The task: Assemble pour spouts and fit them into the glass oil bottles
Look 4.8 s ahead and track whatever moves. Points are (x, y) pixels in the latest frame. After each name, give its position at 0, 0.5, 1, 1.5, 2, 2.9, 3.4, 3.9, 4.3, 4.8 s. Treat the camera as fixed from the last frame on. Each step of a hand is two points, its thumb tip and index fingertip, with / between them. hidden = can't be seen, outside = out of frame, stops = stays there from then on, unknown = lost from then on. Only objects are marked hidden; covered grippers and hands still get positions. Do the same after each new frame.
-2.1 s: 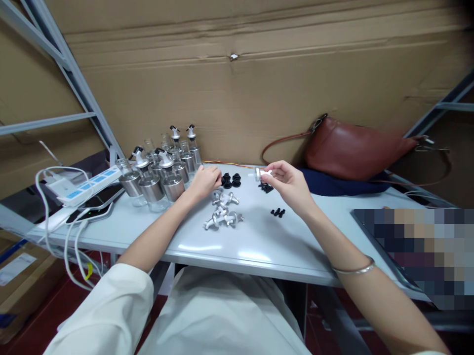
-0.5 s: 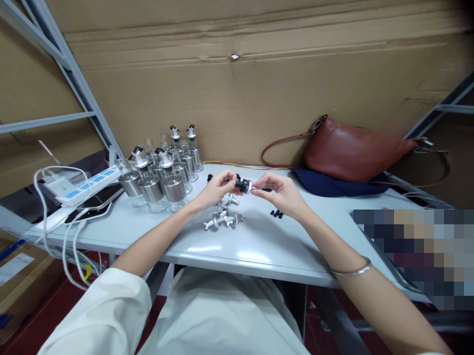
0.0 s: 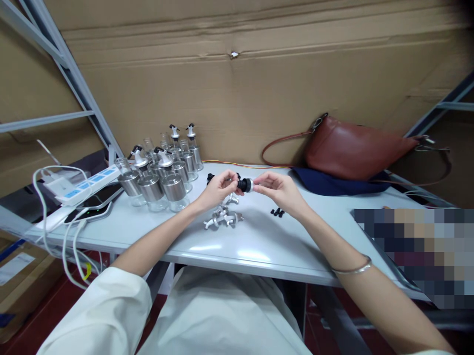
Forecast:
black ribbed stopper: (244, 184) (248, 185) (248, 186) (248, 188) (246, 196) (247, 187) (248, 190) (247, 191) (241, 191) (244, 193)
left hand: (245, 182)/(235, 184) (248, 189)/(240, 185) (249, 189)/(241, 181) (249, 192)/(243, 183) (246, 202)/(242, 188) (246, 192)/(237, 181) (250, 194)/(247, 183) (247, 195)/(249, 185) (240, 193)/(246, 187) (242, 196)/(251, 190)
right hand: (251, 187)/(255, 187) (249, 188)/(247, 183) (249, 189)/(246, 183) (249, 192)/(245, 186) (253, 201)/(245, 194) (251, 192)/(251, 185) (250, 190)/(257, 185) (256, 180)/(255, 179) (276, 186)/(265, 184) (275, 192)/(265, 193)

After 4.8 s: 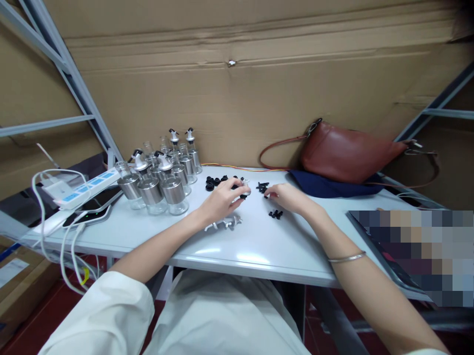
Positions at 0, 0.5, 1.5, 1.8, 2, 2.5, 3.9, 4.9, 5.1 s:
black ribbed stopper: (243, 196) (246, 199) (247, 196) (247, 196) (247, 196) (247, 194) (247, 186) (247, 190) (246, 191)
black flip lever: (267, 195) (269, 200) (251, 177) (249, 178) (250, 177) (248, 176) (242, 173) (242, 177) (242, 178)
left hand: (241, 198)/(249, 193) (244, 201)/(252, 195) (245, 200)/(252, 190) (245, 198)/(252, 189) (245, 198)/(255, 189) (245, 197)/(251, 187) (244, 190)/(244, 181) (243, 196)/(248, 182) (243, 195)/(245, 184)
right hand: (273, 195)/(263, 196) (274, 198)/(269, 199) (258, 183)/(256, 183) (254, 184)/(255, 182) (255, 184)/(253, 180) (251, 187)/(248, 178) (253, 186)/(250, 183) (249, 194)/(247, 188) (250, 195)/(247, 185)

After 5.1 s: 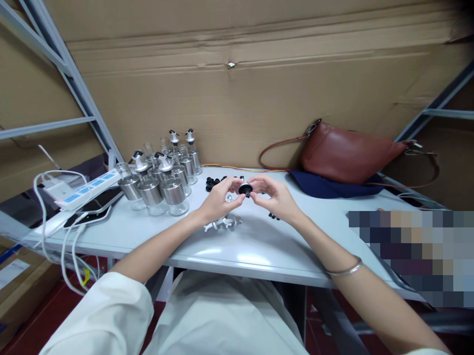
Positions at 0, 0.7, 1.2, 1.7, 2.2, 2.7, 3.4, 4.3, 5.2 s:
silver pour spout: (245, 185) (248, 187) (246, 187) (249, 187) (248, 187) (249, 187) (252, 190) (260, 188) (261, 186)
black ribbed stopper: (246, 191) (248, 195) (246, 193) (249, 192) (248, 192) (249, 191) (252, 194) (260, 192) (260, 190)
glass oil bottle with steel sleeve: (130, 187) (130, 187) (130, 187) (130, 187) (130, 187) (130, 187) (130, 187) (130, 189) (162, 217)
left hand: (243, 196)/(245, 185) (243, 198)/(247, 190) (241, 199)/(249, 188) (241, 197)/(247, 190) (244, 198)/(248, 190) (244, 196)/(246, 188) (241, 193)/(248, 189) (128, 162)/(120, 158) (134, 178)/(148, 169)
right hand: (250, 196)/(247, 186) (251, 201)/(253, 190) (243, 202)/(242, 184) (247, 196)/(241, 189) (243, 198)/(244, 187) (244, 197)/(245, 187) (252, 199)/(245, 191) (262, 198)/(252, 193) (260, 197)/(252, 190)

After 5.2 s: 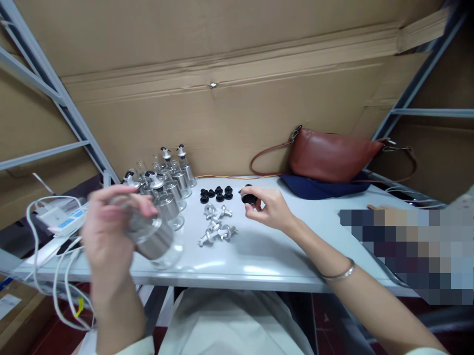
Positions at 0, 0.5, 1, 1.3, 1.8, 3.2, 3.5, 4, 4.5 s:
silver pour spout: (250, 195) (278, 180) (258, 194) (255, 192) (247, 194) (241, 200) (241, 201) (243, 211) (242, 214)
black ribbed stopper: (249, 199) (279, 190) (258, 204) (252, 203) (243, 202) (240, 209) (240, 210) (241, 218) hidden
black flip lever: hidden (280, 168) (256, 181) (259, 176) (253, 180) (242, 187) (241, 188) (244, 196) (245, 200)
glass oil bottle with steel sleeve: (152, 237) (244, 239) (243, 237) (243, 240) (242, 242) stops
left hand: (117, 204)/(133, 193) (266, 221)/(252, 194) (266, 234)/(261, 219) (268, 234)/(253, 230) (267, 242)/(254, 224) (240, 191)/(255, 219) (240, 194)/(253, 220) (241, 201)/(254, 220) (243, 203)/(246, 221)
right hand: (249, 206)/(241, 200) (275, 192)/(275, 182) (259, 214)/(258, 194) (254, 211)/(254, 196) (249, 220)/(243, 195) (239, 221)/(232, 201) (240, 221)/(231, 205) (242, 222)/(231, 213) (245, 222)/(231, 218)

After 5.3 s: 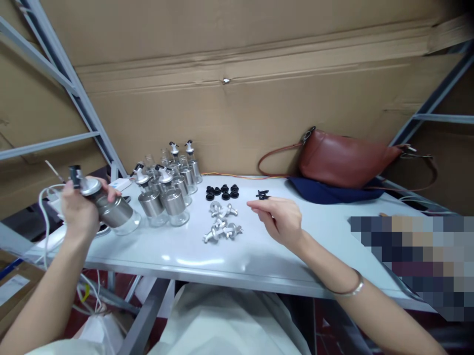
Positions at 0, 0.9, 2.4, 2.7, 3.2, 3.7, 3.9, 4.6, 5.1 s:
silver pour spout: (88, 185) (122, 178) stops
black flip lever: (76, 176) (115, 168) (120, 171) stops
glass oil bottle with steel sleeve: (116, 211) (133, 200) stops
silver pour spout: (234, 230) (234, 230) (237, 229) (238, 229) (235, 231) (234, 218) (234, 217) (237, 215) (238, 218)
left hand: (81, 175)/(105, 190) (114, 175)/(118, 177) (230, 208)/(233, 203) (232, 206)/(234, 195) (230, 200)/(233, 201) (217, 189)/(218, 194) (220, 196)/(217, 203) (237, 231)/(238, 208) (228, 250)/(236, 213)
right hand: (256, 208)/(247, 209) (270, 211)/(274, 230) (254, 230)/(252, 239) (255, 230)/(252, 240) (242, 238)/(248, 241) (241, 228)/(245, 230) (242, 221)/(235, 208) (247, 218)/(237, 212) (240, 224)/(233, 218)

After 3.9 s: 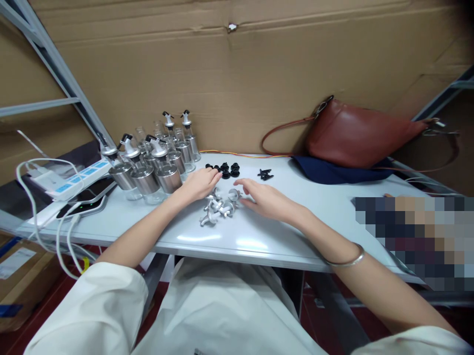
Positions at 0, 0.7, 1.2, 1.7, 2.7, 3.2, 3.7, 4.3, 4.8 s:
silver pour spout: (234, 195) (238, 194) (239, 196) (239, 192) (247, 192) stops
small black spout cap: hidden hidden hidden hidden (273, 201) (273, 201) (273, 201) (272, 199) (261, 180)
left hand: (220, 174)/(216, 181) (238, 210)/(238, 186) (228, 228)/(236, 191) (240, 212)/(241, 184) (248, 209)/(251, 189) (250, 212)/(257, 198) (249, 210)/(254, 200) stops
right hand: (243, 200)/(236, 186) (248, 197)/(238, 190) (241, 202)/(233, 197) (246, 198)/(234, 191) (250, 186)/(252, 183) (249, 184)/(246, 186) (275, 191)/(274, 196) (272, 199)/(273, 203) (259, 182)/(267, 184)

